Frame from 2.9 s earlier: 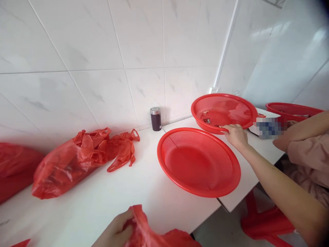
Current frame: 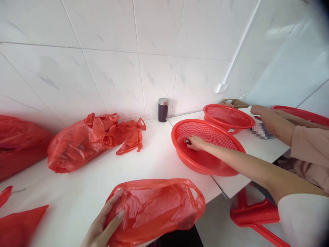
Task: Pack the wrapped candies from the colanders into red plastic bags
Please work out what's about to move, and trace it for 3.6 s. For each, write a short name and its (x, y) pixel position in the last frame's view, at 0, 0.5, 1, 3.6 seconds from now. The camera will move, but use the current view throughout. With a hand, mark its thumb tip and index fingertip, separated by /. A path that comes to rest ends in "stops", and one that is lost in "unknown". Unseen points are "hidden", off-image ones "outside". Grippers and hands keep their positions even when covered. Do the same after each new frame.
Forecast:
red plastic bag: (155, 209) (159, 196) (160, 201) (152, 212)
handful of wrapped candies: (188, 141) (180, 127) (190, 149) (153, 202)
left hand: (122, 206)/(122, 190) (131, 197)/(129, 182) (128, 200)/(127, 186) (108, 225)/(111, 212)
right hand: (187, 145)/(187, 141) (177, 131)/(179, 131) (187, 151)/(189, 148) (176, 185)/(170, 175)

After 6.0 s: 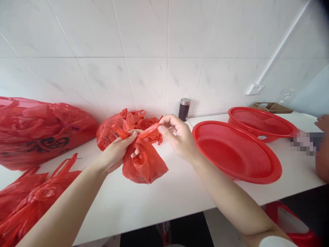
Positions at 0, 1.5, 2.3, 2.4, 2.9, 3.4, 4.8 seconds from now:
red plastic bag: (144, 160) (148, 163) (154, 162) (154, 162) (155, 162) (155, 161) outside
left hand: (138, 134)/(145, 137) (135, 147)/(139, 152) (140, 156)/(140, 156) (139, 155)/(141, 155) (141, 153)/(144, 156) (139, 158)/(141, 156) outside
right hand: (156, 129)/(156, 131) (159, 148)/(156, 147) (168, 148)/(166, 149) (166, 149)/(165, 150) (166, 149)/(165, 148) (169, 148)/(168, 148) (157, 154)/(158, 155)

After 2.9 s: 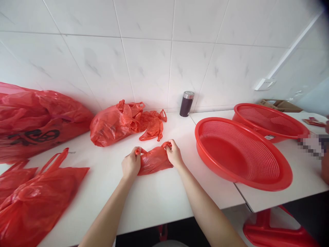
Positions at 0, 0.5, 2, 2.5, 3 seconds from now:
red plastic bag: (154, 160) (154, 159) outside hidden outside
left hand: (139, 150)/(142, 152) (137, 155)/(139, 152) outside outside unknown
right hand: (166, 146)/(165, 145) (170, 145)/(169, 145) (156, 151)/(157, 152) outside outside

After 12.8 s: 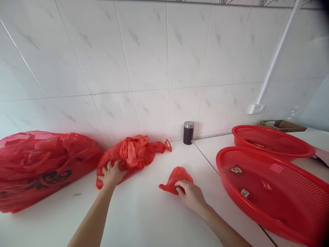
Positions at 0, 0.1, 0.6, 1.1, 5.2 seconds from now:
red bag stuffed with bags: (123, 159) (125, 161) (129, 168) (121, 160) (123, 162)
bunch of crumpled red bags: (136, 151) (140, 152) (146, 161) (161, 148) (168, 152)
red plastic bag: (177, 180) (176, 177) (179, 175) (179, 175) (195, 244)
handful of wrapped candies: (242, 181) (242, 181) (242, 181) (242, 181) (222, 173)
left hand: (128, 168)/(121, 159) (124, 176)/(123, 167) (128, 183)/(128, 175) (129, 169)/(127, 160) (162, 234)/(149, 197)
right hand: (180, 188)/(175, 189) (177, 179)/(174, 175) (154, 169)/(149, 165) (173, 148)/(176, 134) (217, 187)/(209, 178)

